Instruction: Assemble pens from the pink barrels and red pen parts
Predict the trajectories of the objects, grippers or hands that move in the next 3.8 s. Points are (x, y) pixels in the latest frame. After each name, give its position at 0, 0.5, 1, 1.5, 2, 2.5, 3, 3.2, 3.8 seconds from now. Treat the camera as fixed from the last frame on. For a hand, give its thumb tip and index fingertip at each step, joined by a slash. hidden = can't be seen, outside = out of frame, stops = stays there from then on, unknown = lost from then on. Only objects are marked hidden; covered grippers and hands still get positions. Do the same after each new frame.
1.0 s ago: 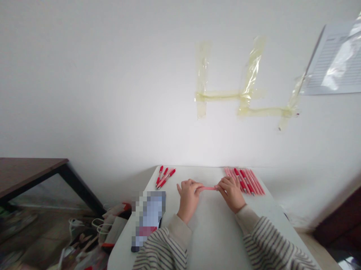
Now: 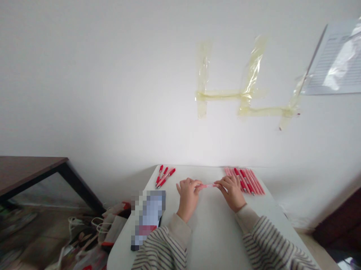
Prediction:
pink pen: (209, 185) (209, 185) (210, 184) (212, 181) (214, 181) (215, 184) (224, 180) (234, 174) (237, 179)
left hand: (201, 186)/(203, 185) (201, 184)/(203, 185) (202, 186)/(203, 184) (198, 185)/(199, 184) (204, 188)/(204, 188) (209, 195)/(209, 193) (202, 194)/(202, 188) stops
right hand: (216, 185)/(214, 183) (216, 185)/(214, 184) (217, 183)/(218, 182) (220, 181)/(223, 173) (220, 180)/(221, 174) (217, 182)/(217, 181) (225, 175)/(224, 173) (233, 168)/(235, 168) (232, 170)/(233, 173)

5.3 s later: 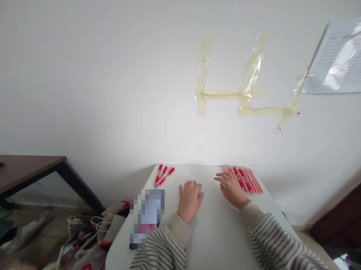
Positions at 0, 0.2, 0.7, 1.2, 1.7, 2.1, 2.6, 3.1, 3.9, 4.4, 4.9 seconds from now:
left hand: (202, 194)/(202, 186) (202, 194)/(202, 186) (201, 194)/(201, 186) (201, 194)/(201, 186) (202, 194)/(201, 186) (202, 194)/(202, 186) (202, 194)/(201, 186) (193, 188)/(193, 183) (177, 182)/(169, 175) (176, 181)/(169, 175) (174, 182)/(173, 176)
right hand: (223, 184)/(213, 179) (236, 187)/(224, 178) (243, 191)/(230, 181) (243, 190)/(230, 181) (245, 191)/(231, 182) (243, 189)/(230, 183) (242, 187)/(229, 183) (237, 188)/(225, 180) (214, 196)/(207, 191) stops

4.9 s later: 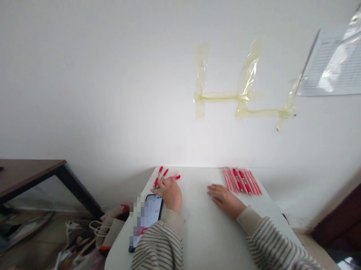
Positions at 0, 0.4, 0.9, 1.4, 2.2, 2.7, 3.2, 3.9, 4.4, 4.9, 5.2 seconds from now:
red pen with clear barrel: (170, 181) (173, 182) (173, 181) (183, 184) (207, 193) (210, 186) stops
left hand: (173, 184)/(172, 179) (173, 184)/(175, 178) (173, 183)/(174, 178) (186, 183)/(187, 181) (206, 196)/(205, 192) (199, 190)/(198, 188) (198, 189)/(199, 186) (197, 189)/(199, 190) (197, 189)/(199, 190) (197, 190)/(198, 189) (196, 187)/(198, 188)
right hand: (214, 199)/(207, 194) (213, 199)/(207, 193) (214, 199)/(207, 193) (214, 198)/(207, 194) (213, 193)/(211, 193) (221, 185)/(219, 184) stops

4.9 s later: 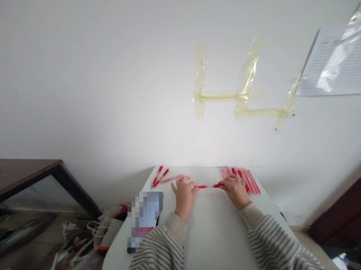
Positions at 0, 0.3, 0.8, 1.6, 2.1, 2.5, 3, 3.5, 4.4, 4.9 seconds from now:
left hand: (197, 189)/(198, 188) (196, 186)/(197, 188) (196, 189)/(197, 186) (196, 188)/(198, 187) (197, 189)/(198, 188) (197, 187)/(198, 188) (197, 186)/(198, 188) (197, 186)/(198, 187) (195, 184)/(195, 184) (189, 187)/(189, 185)
right hand: (219, 185)/(218, 184) (220, 185)/(218, 183) (218, 188)/(216, 186) (218, 189)/(217, 188) (216, 190)/(216, 191) (217, 190)/(217, 188) (216, 189)/(215, 190) (216, 189)/(213, 188) (219, 188)/(218, 188) (220, 186)/(220, 186)

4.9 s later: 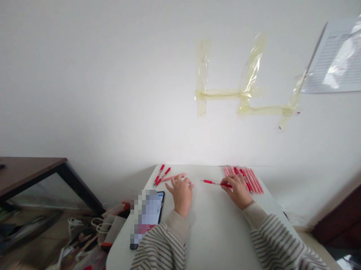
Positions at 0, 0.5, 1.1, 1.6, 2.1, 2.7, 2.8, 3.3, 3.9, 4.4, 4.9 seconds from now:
left hand: (191, 186)/(191, 184) (184, 186)/(187, 186) (180, 187)/(184, 186) (180, 186)/(181, 182) (199, 190)/(200, 187) (193, 187)/(193, 186) (192, 187)/(192, 186) (187, 187)/(187, 187) (187, 188)/(186, 188) (187, 188)/(186, 188) (196, 187)/(197, 182)

